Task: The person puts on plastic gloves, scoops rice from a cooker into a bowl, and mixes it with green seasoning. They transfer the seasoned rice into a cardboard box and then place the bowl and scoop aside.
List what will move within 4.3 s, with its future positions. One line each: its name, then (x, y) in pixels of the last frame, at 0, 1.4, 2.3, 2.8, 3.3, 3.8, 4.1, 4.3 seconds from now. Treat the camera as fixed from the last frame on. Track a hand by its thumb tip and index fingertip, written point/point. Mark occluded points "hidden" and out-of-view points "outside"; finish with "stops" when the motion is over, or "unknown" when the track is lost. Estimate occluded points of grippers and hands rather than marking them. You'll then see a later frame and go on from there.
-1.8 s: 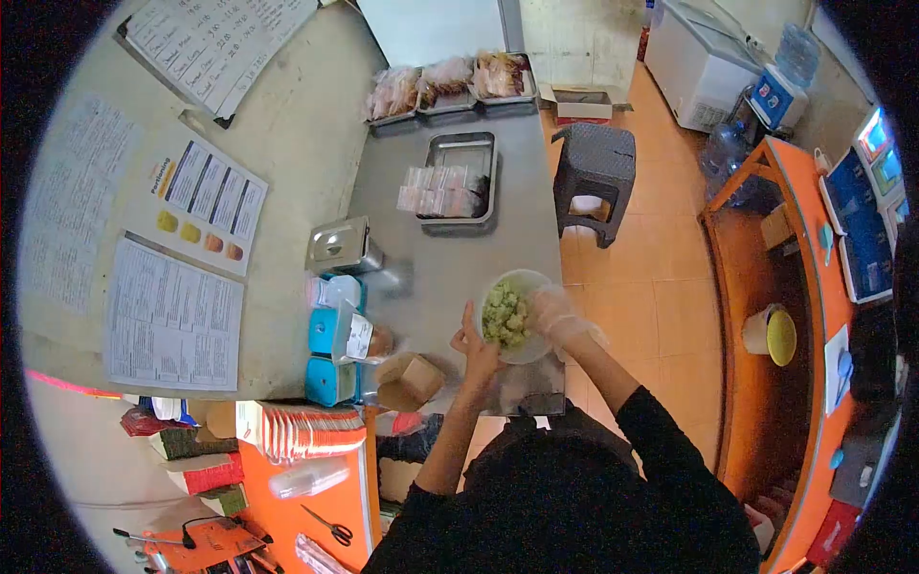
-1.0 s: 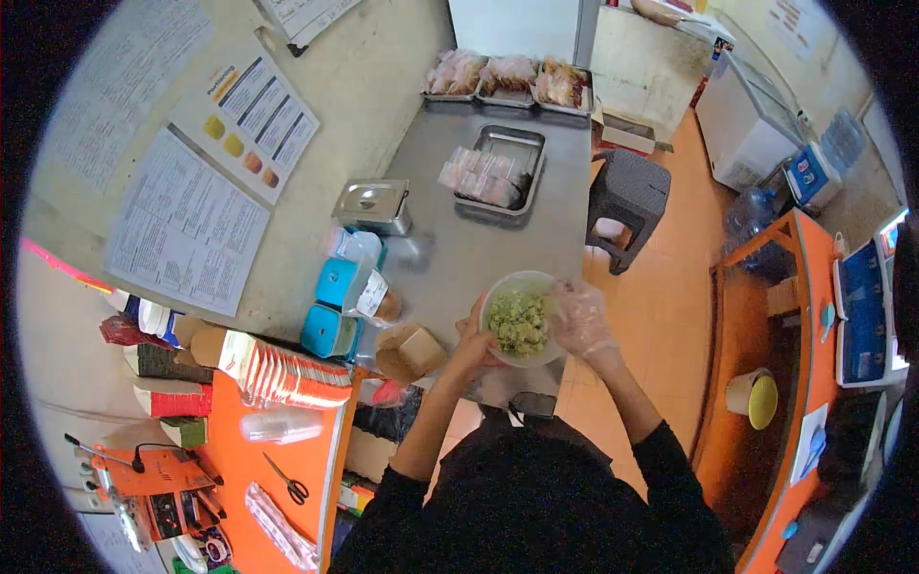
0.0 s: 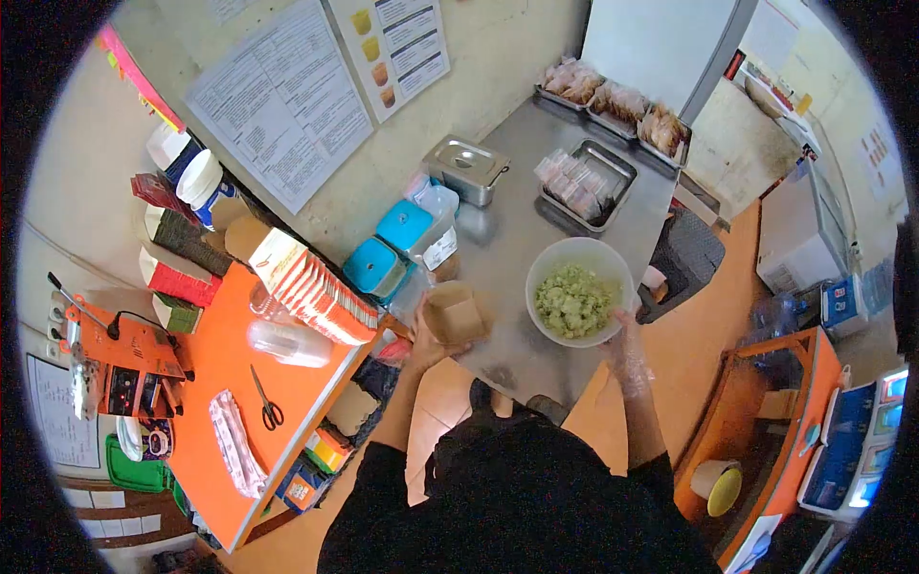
translucent plastic mixing bowl: (580, 291) (706, 189) (754, 169) (783, 219) (828, 353) (835, 499) (805, 521) (800, 507)
brown cardboard food box: (454, 314) (645, 243) (677, 227) (687, 271) (745, 358) (794, 489) (786, 475) (801, 460)
left hand: (465, 345)/(426, 294) (659, 279)/(625, 169) (673, 273)/(644, 161) (679, 316)/(661, 214) (759, 397)/(783, 292) (781, 510)/(812, 465) (780, 491)/(795, 460) (798, 472)/(807, 446)
right hand: (615, 309)/(621, 291) (710, 274)/(749, 192) (749, 259)/(815, 193) (774, 286)/(853, 258) (791, 425)/(863, 380) unknown

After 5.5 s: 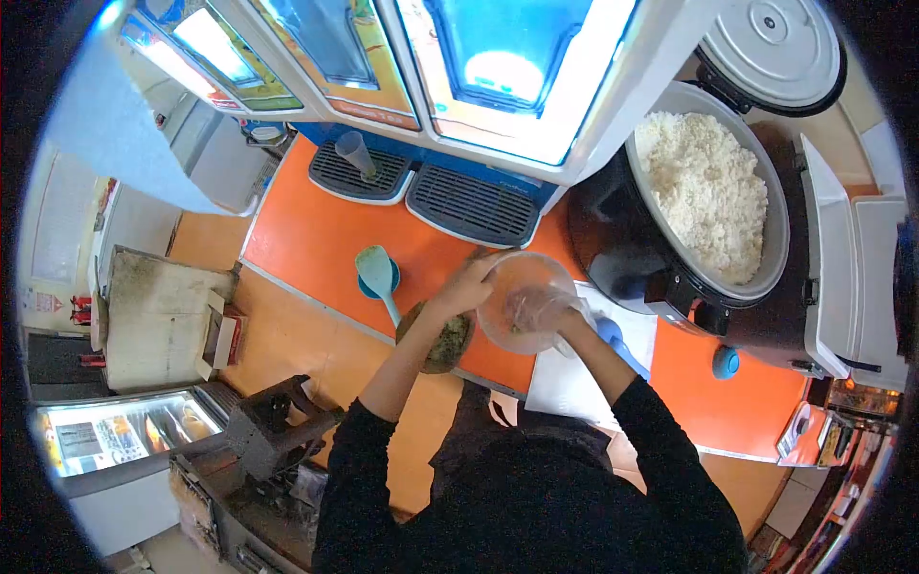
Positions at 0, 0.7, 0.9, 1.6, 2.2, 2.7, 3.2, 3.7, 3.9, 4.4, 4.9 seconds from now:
translucent plastic mixing bowl: (526, 301) (415, 293) (413, 303) (325, 304) (291, 346) (301, 347) (314, 348) (309, 298) (303, 272) stops
light teal rice scoop: (379, 278) (379, 278) (379, 278) (379, 278) (379, 278) (379, 278) (379, 278) (379, 278) (379, 278) (381, 281) (314, 270)
small teal bowl: (378, 277) (378, 277) (378, 277) (378, 277) (378, 277) (378, 277) (378, 277) (378, 277) (378, 277) (377, 278) (317, 272)
left hand: (494, 276)/(514, 249) (393, 341)/(412, 316) (395, 348)/(415, 332) (319, 362)/(293, 337) (289, 392)/(256, 375) (297, 391)/(265, 373) (305, 391)/(276, 372) (304, 337)/(276, 332) (293, 300)/(276, 303) (380, 285)/(362, 281) (305, 250)/(293, 241)
right hand: (513, 307)/(505, 304) (418, 320)/(410, 281) (435, 330)/(420, 294) (446, 338)/(436, 327) (443, 339)/(436, 327) (447, 336)/(445, 319) (444, 344)/(442, 338) (459, 340)/(445, 334) (453, 340)/(447, 333) (390, 264)/(404, 265) (306, 245)/(323, 253)

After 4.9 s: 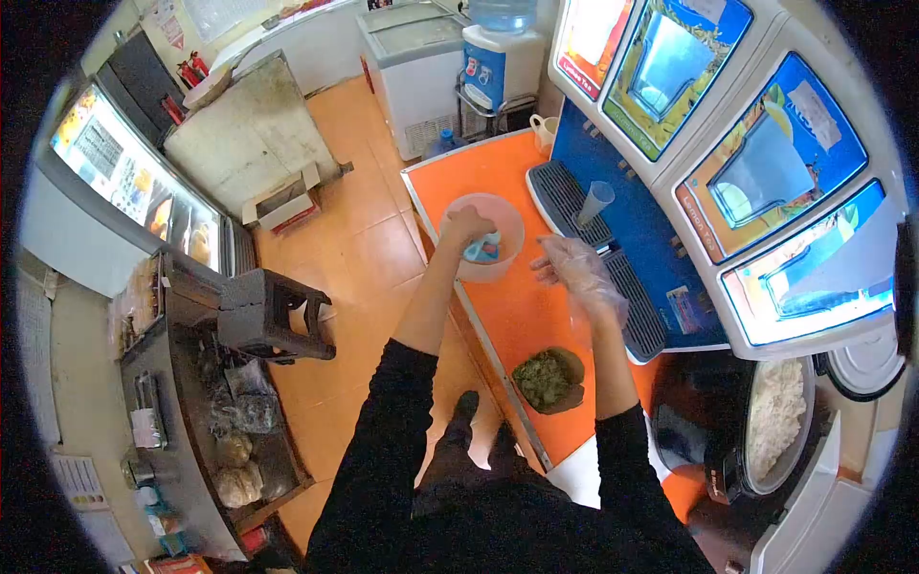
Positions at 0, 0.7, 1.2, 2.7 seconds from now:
left hand: (491, 227)/(479, 208) (537, 308)/(528, 304) (336, 381)/(332, 382) (234, 412)/(235, 413)
right hand: (549, 240)/(542, 253) (539, 300)/(540, 287) (547, 253)/(551, 242) (308, 377)/(318, 372)

